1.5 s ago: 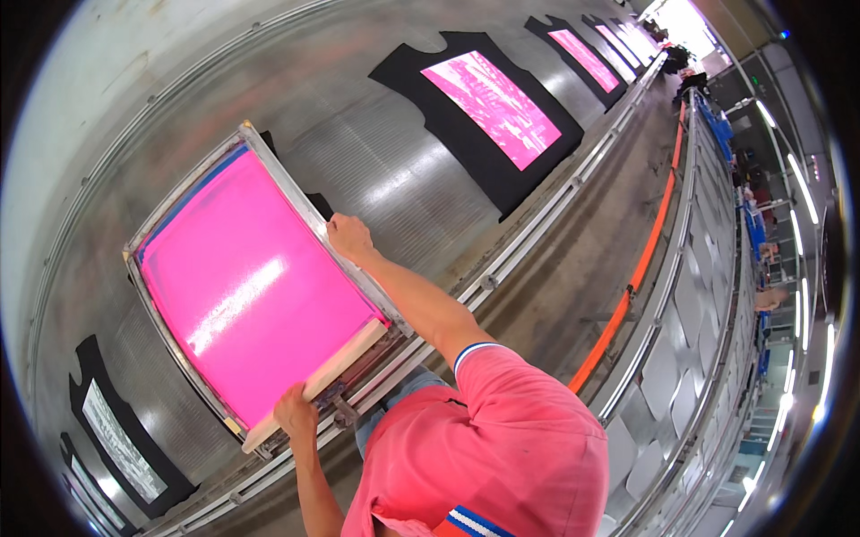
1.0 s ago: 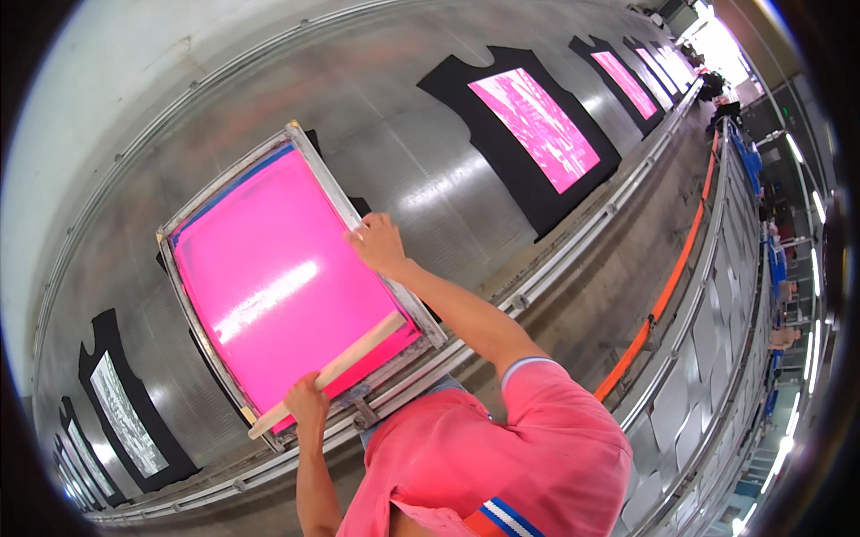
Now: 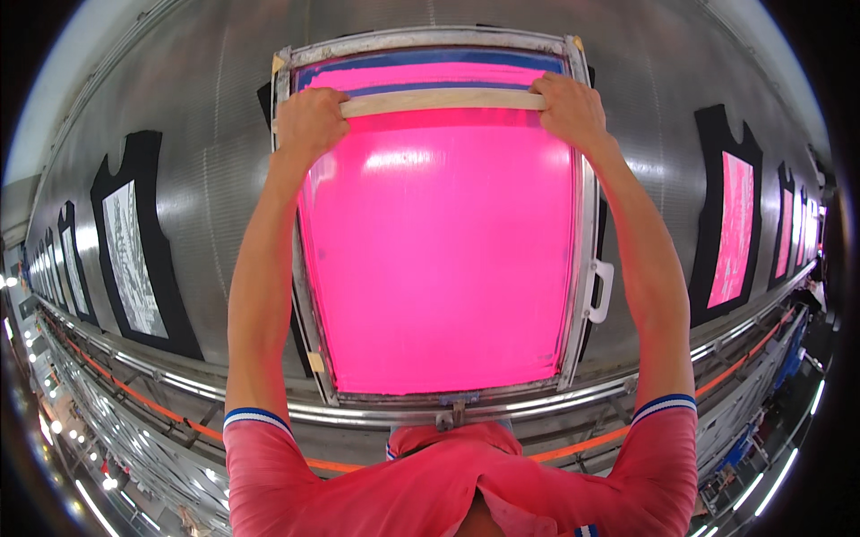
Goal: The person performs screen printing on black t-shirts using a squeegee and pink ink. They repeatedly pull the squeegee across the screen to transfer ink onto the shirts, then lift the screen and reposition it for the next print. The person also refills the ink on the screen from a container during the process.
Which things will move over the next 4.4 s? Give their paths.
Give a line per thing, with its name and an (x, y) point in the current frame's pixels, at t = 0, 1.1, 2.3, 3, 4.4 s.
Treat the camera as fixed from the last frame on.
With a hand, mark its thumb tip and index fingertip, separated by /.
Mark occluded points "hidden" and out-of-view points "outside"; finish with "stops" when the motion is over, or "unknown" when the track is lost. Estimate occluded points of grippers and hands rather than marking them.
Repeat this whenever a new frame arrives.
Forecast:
metal-framed printing screen: (441, 222) (441, 222) (441, 222) (441, 222) (437, 198)
wooden squeegee: (441, 101) (450, 378) (442, 116) (450, 373) (444, 367)
left hand: (336, 114)/(346, 98) (374, 384)/(378, 370) (332, 129)/(342, 111) (361, 380)/(370, 361) (410, 375)/(420, 361)
right hand: (550, 105)/(540, 95) (530, 373)/(530, 363) (552, 123)/(543, 113) (527, 373)/(527, 364) (586, 230)/(580, 226)

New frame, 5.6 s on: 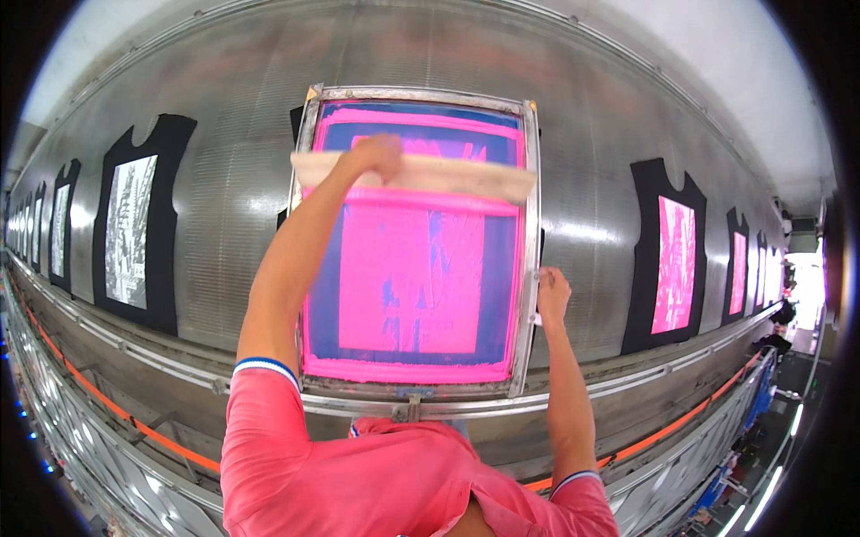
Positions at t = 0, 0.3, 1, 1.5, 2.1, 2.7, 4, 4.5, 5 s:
metal-framed printing screen: (417, 238) (423, 244) (412, 236) (389, 236) (208, 215) (149, 219) (153, 233) stops
wooden squeegee: (415, 176) (425, 111) (404, 351) (376, 385) (197, 336) (139, 322) (142, 192) (144, 151) (128, 244)
left hand: (387, 176)/(388, 170) (412, 111)/(413, 107) (386, 356)/(393, 335) (365, 386)/(370, 375) (188, 341)/(189, 328) (123, 324)/(126, 314) (126, 197)/(130, 193) (118, 161)/(126, 152) (106, 244)/(111, 234)
right hand: (545, 271)/(544, 270) (549, 277)/(548, 276) (541, 253)/(543, 254) (558, 249)/(563, 247) (303, 212)/(313, 208) (189, 235)/(195, 234) (169, 189)/(172, 187) (173, 142)/(177, 137) (156, 246)/(156, 236)

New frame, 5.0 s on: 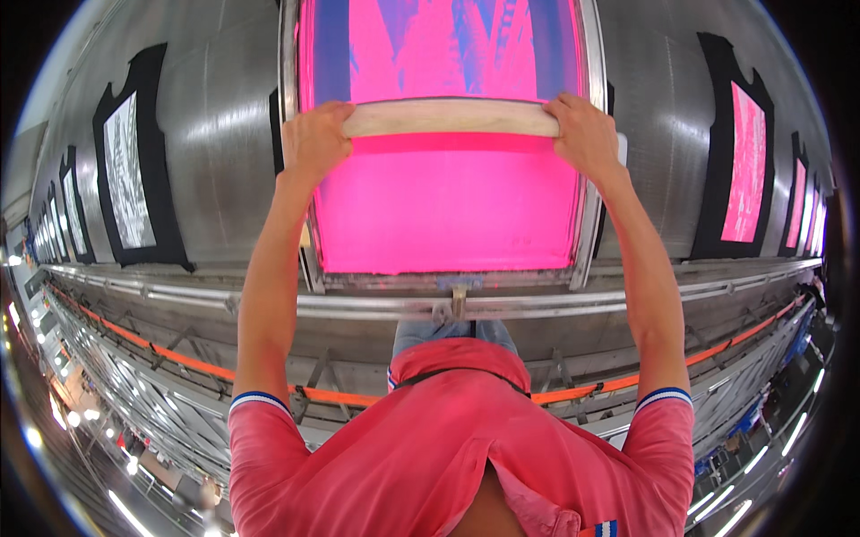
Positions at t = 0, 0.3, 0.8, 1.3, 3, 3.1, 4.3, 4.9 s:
metal-framed printing screen: (443, 114) (443, 114) (443, 114) (443, 114) (443, 114) (441, 90) (441, 108) (443, 101)
wooden squeegee: (449, 119) (452, 240) (451, 238) outside (444, 240) (446, 240) (450, 268) (451, 232)
left hand: (338, 130)/(350, 108) (350, 248)/(361, 222) (348, 245)/(357, 228) outside (382, 256)/(377, 239) (396, 256)/(390, 239) (417, 279)/(426, 253) (420, 238)/(424, 227)
right hand: (564, 128)/(552, 111) (553, 244)/(544, 227) (552, 246)/(544, 234) outside (559, 204)/(573, 171) (575, 181)/(593, 153) (613, 126)/(608, 124) (612, 124)/(608, 123)

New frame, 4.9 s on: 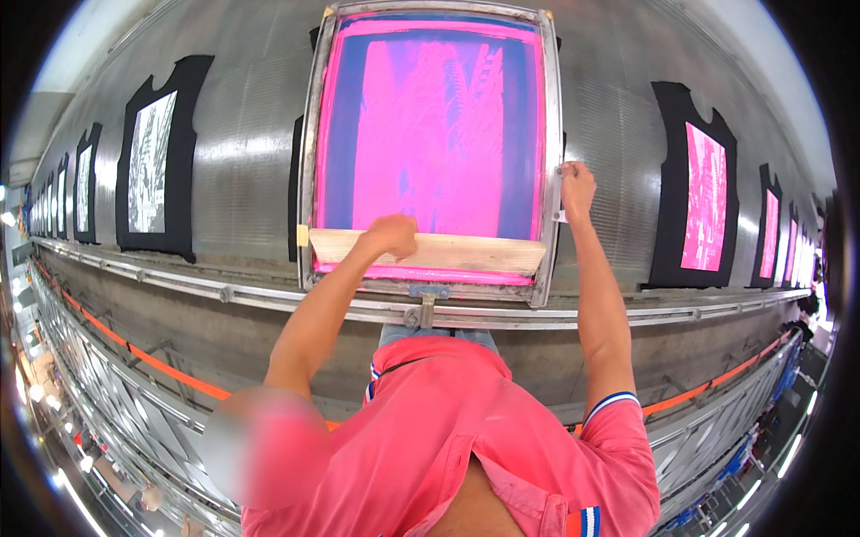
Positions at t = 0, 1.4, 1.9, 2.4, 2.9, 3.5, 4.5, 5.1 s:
metal-framed printing screen: (431, 148) (436, 144) (419, 142) (272, 130) (181, 144) (174, 154) (180, 162) (180, 162)
wooden squeegee: (427, 251) (423, 213) (397, 284) (242, 256) (167, 245) (159, 244) (155, 167) (174, 85)
left hand: (400, 253)/(405, 246) (401, 217)/(413, 196) (384, 290)/(389, 268) (231, 260)/(234, 250) (149, 251)/(153, 240) (144, 246)/(148, 238) (145, 170)/(150, 165) (150, 100)/(153, 94)
right hand: (568, 165)/(566, 165) (571, 161)/(574, 165) (587, 152)/(590, 157) (403, 108)/(415, 112) (218, 149)/(226, 148) (207, 154)/(215, 154) (183, 162)/(186, 156) (199, 75)/(204, 71)

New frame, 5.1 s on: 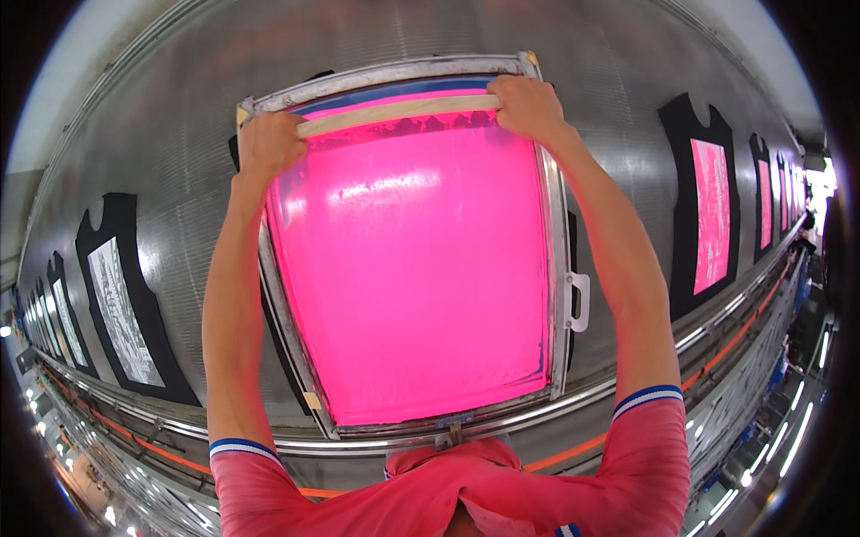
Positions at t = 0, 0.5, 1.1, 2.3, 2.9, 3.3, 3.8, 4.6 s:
wooden squeegee: (396, 111) (415, 274) (442, 394) (390, 113) (428, 293) (449, 403) (438, 378) (438, 388)
left hand: (295, 142)/(295, 128) (308, 297)/(315, 273) (356, 413)/(362, 396) (289, 141)/(292, 131) (327, 316)/(335, 291) (364, 421)/(371, 404) (385, 406)/(381, 392) (399, 407)/(409, 389)
right hand: (498, 106)/(494, 100) (508, 269)/(503, 254) (516, 381)/(515, 372) (501, 97)/(488, 88) (529, 277)/(523, 265) (528, 388)/(525, 380) (533, 321)/(552, 288) (555, 239)/(549, 237)

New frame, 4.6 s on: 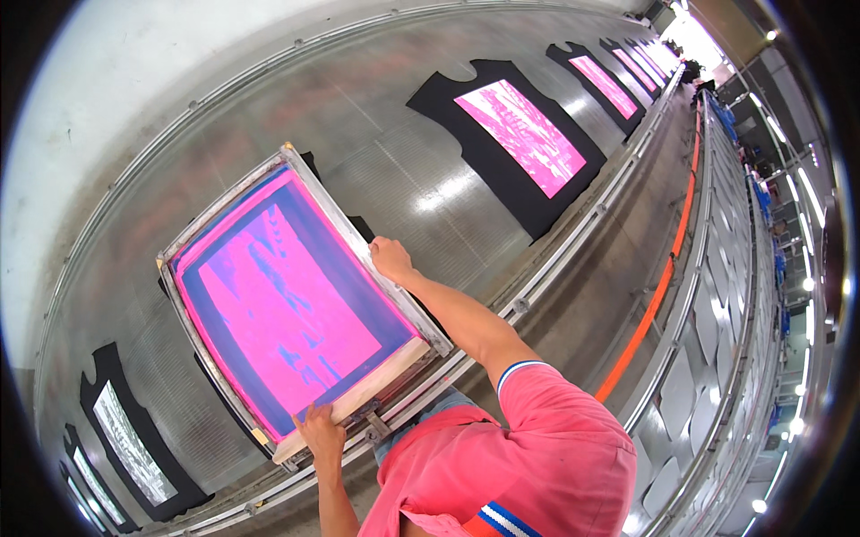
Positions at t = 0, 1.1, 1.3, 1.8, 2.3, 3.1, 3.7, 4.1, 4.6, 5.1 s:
metal-framed printing screen: (290, 303) (293, 304) (297, 304) (296, 301) (297, 305) (258, 328) (159, 423) (152, 452) (155, 451) (136, 450)
wooden squeegee: (353, 400) (291, 314) (244, 240) (232, 221) (265, 286) (331, 428) (206, 492) (184, 509) (184, 508) (151, 477)
left hand: (329, 426)/(329, 409) (265, 334)/(265, 326) (228, 252)/(227, 246) (220, 233)/(223, 222) (253, 303)/(255, 286) (327, 440)/(317, 424) (203, 498)/(198, 489) (183, 516)/(179, 506) (184, 513)/(181, 507) (151, 481)/(153, 472)
right hand: (371, 245)/(372, 247) (385, 242)/(388, 243) (394, 243)/(397, 245) (394, 241)/(399, 242) (388, 237)/(391, 238) (351, 231)/(360, 229) (180, 364)/(190, 358) (166, 409)/(173, 408) (174, 407)/(180, 401) (151, 456)/(150, 449)

